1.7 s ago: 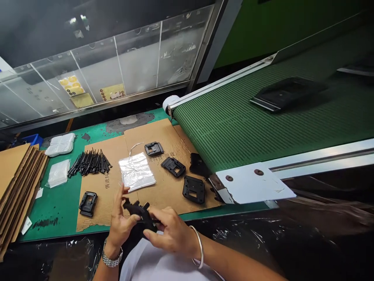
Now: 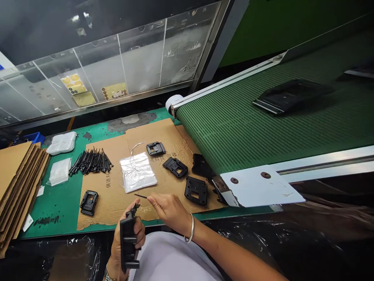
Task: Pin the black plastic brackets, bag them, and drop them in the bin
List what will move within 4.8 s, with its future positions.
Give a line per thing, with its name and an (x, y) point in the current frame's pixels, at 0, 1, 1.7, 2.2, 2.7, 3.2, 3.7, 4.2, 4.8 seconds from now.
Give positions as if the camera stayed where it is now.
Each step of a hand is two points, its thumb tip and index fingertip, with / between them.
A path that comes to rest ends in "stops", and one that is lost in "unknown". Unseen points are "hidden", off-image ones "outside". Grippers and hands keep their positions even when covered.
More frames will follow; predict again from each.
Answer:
black plastic bracket: (129, 242) (131, 207) (145, 208) stops
thin black pin: (142, 197) (168, 190) stops
clear plastic bag: hidden hidden hidden hidden (132, 173) (124, 180) (136, 205) (154, 221) (180, 246)
left hand: (132, 216)/(136, 201) (137, 212)/(137, 211) (125, 190)/(122, 188) (124, 187)/(121, 182) (127, 187)/(129, 181) (117, 186)/(114, 174) (126, 193)/(130, 189) (139, 205)/(142, 199) (159, 235)/(156, 235)
right hand: (149, 196)/(154, 206) (131, 214)/(127, 203) (129, 185)/(130, 182) (129, 181)/(131, 182) (130, 172)/(130, 175) (116, 178)/(122, 183) (141, 195)/(146, 203) (163, 221)/(170, 225) (169, 249)/(173, 246)

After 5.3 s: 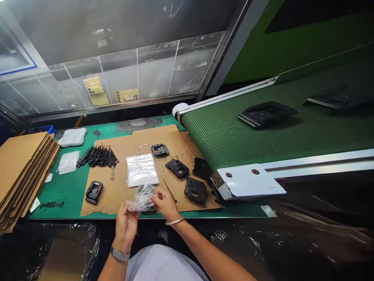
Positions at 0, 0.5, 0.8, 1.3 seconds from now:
black plastic bracket: (148, 205) (148, 205) (145, 197) (158, 199)
clear plastic bag: (142, 199) (130, 193) (117, 190) (128, 196)
left hand: (131, 202)/(128, 204) (119, 200)/(121, 194) (107, 195)/(111, 192) (118, 200)/(121, 197)
right hand: (148, 195)/(156, 198) (122, 203)/(123, 206) (144, 196)/(150, 198) (152, 207)/(152, 211)

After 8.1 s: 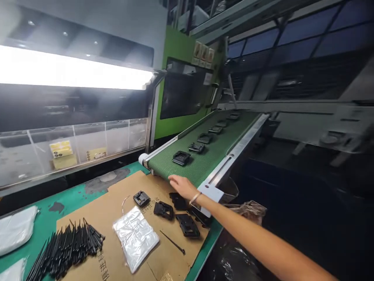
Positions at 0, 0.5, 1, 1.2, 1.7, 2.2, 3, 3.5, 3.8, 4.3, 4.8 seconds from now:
black plastic bracket: (181, 158) (187, 168) outside (169, 268) (164, 247) (169, 257) (174, 261) outside outside (187, 270) (162, 257)
thin black pin: (172, 242) (172, 242) (167, 237) (165, 246) (176, 272) (174, 252) (184, 267) (175, 253) (182, 263) (187, 253) (181, 253)
right hand: (172, 183)/(168, 180) (186, 183)/(180, 171) (181, 242)/(174, 241) (177, 243)/(175, 246) (184, 247)/(189, 261) (181, 233)/(185, 245) (190, 248)/(195, 263) (183, 237)/(191, 252) (188, 245)/(197, 260) (201, 250)/(192, 262) (188, 241)/(184, 254)

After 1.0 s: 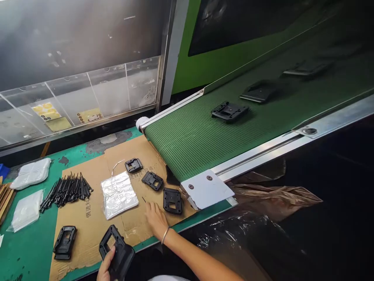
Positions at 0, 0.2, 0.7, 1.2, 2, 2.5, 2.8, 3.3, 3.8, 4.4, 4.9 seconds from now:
black plastic bracket: (116, 252) (111, 238) (107, 225) (110, 233) (108, 241) (104, 270) (105, 278) (106, 259) (100, 233) (103, 245) (101, 253)
thin black pin: (145, 201) (143, 207) (120, 242) (125, 227) (120, 248) (118, 234) (112, 250) (122, 244) (116, 243) (117, 257) (114, 229)
left hand: (116, 249)/(115, 244) (113, 238)/(111, 234) (108, 225)/(107, 220) (111, 233)/(110, 230) (109, 236)/(106, 234) (103, 258)/(107, 246) (104, 266)/(105, 259) (107, 257)/(105, 246) (96, 220)/(101, 213) (99, 226)/(101, 216) (96, 231)/(103, 215)
right hand: (149, 213)/(145, 210) (148, 211)/(146, 213) (120, 234)/(126, 244) (123, 221)/(129, 230) (118, 243)/(125, 252) (118, 229)/(127, 240) (113, 242)/(122, 254) (116, 257)/(118, 252) (113, 240)/(115, 241) (113, 250)/(122, 255) (114, 222)/(121, 234)

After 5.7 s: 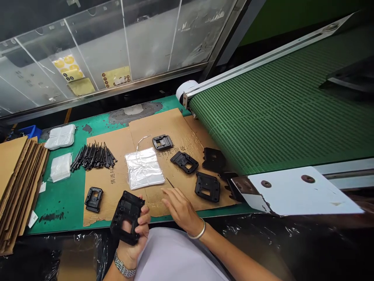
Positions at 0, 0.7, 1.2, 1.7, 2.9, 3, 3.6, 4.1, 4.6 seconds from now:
black plastic bracket: (127, 218) (153, 203) stops
clear plastic bag: hidden hidden (139, 168) (140, 178) (201, 246) (202, 252) (168, 245) (147, 221) (134, 208)
left hand: (135, 208)/(138, 200) (134, 209)/(132, 205) (136, 183)/(136, 178) (132, 179)/(131, 183) (182, 228)/(179, 216) (190, 238)/(184, 228) (154, 236)/(158, 233) (136, 220)/(132, 221) (123, 209)/(128, 201)
right hand: (164, 204)/(160, 192) (139, 184)/(139, 180) (134, 169)/(135, 173) (136, 181)/(140, 184) (182, 232)/(187, 237) (183, 233)/(185, 236) (154, 235)/(165, 242) (160, 209)/(168, 216) (138, 212)/(136, 209)

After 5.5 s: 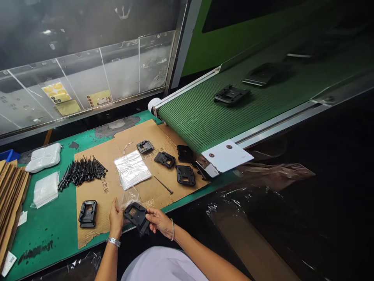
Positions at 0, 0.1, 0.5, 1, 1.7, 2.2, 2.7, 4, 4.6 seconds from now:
black plastic bracket: (137, 218) (139, 212) (134, 210) (133, 203) (177, 208) (239, 215) (328, 272) outside hidden
clear plastic bag: (130, 199) (129, 204) (131, 206) (132, 203) (181, 218) (250, 224) outside outside hidden
left hand: (122, 205)/(116, 197) (122, 208)/(116, 199) (133, 207)/(136, 203) (145, 219)/(150, 213) (163, 218)/(159, 201) (234, 211)/(233, 209) (365, 279)/(346, 276) (259, 220)/(238, 217) (190, 198)/(182, 193)
right hand: (144, 216)/(146, 218) (143, 211)/(145, 214) (140, 208)/(141, 207) (144, 204)/(146, 193) (200, 216)/(193, 213) (319, 267)/outside outside outside (205, 185)/(202, 184)

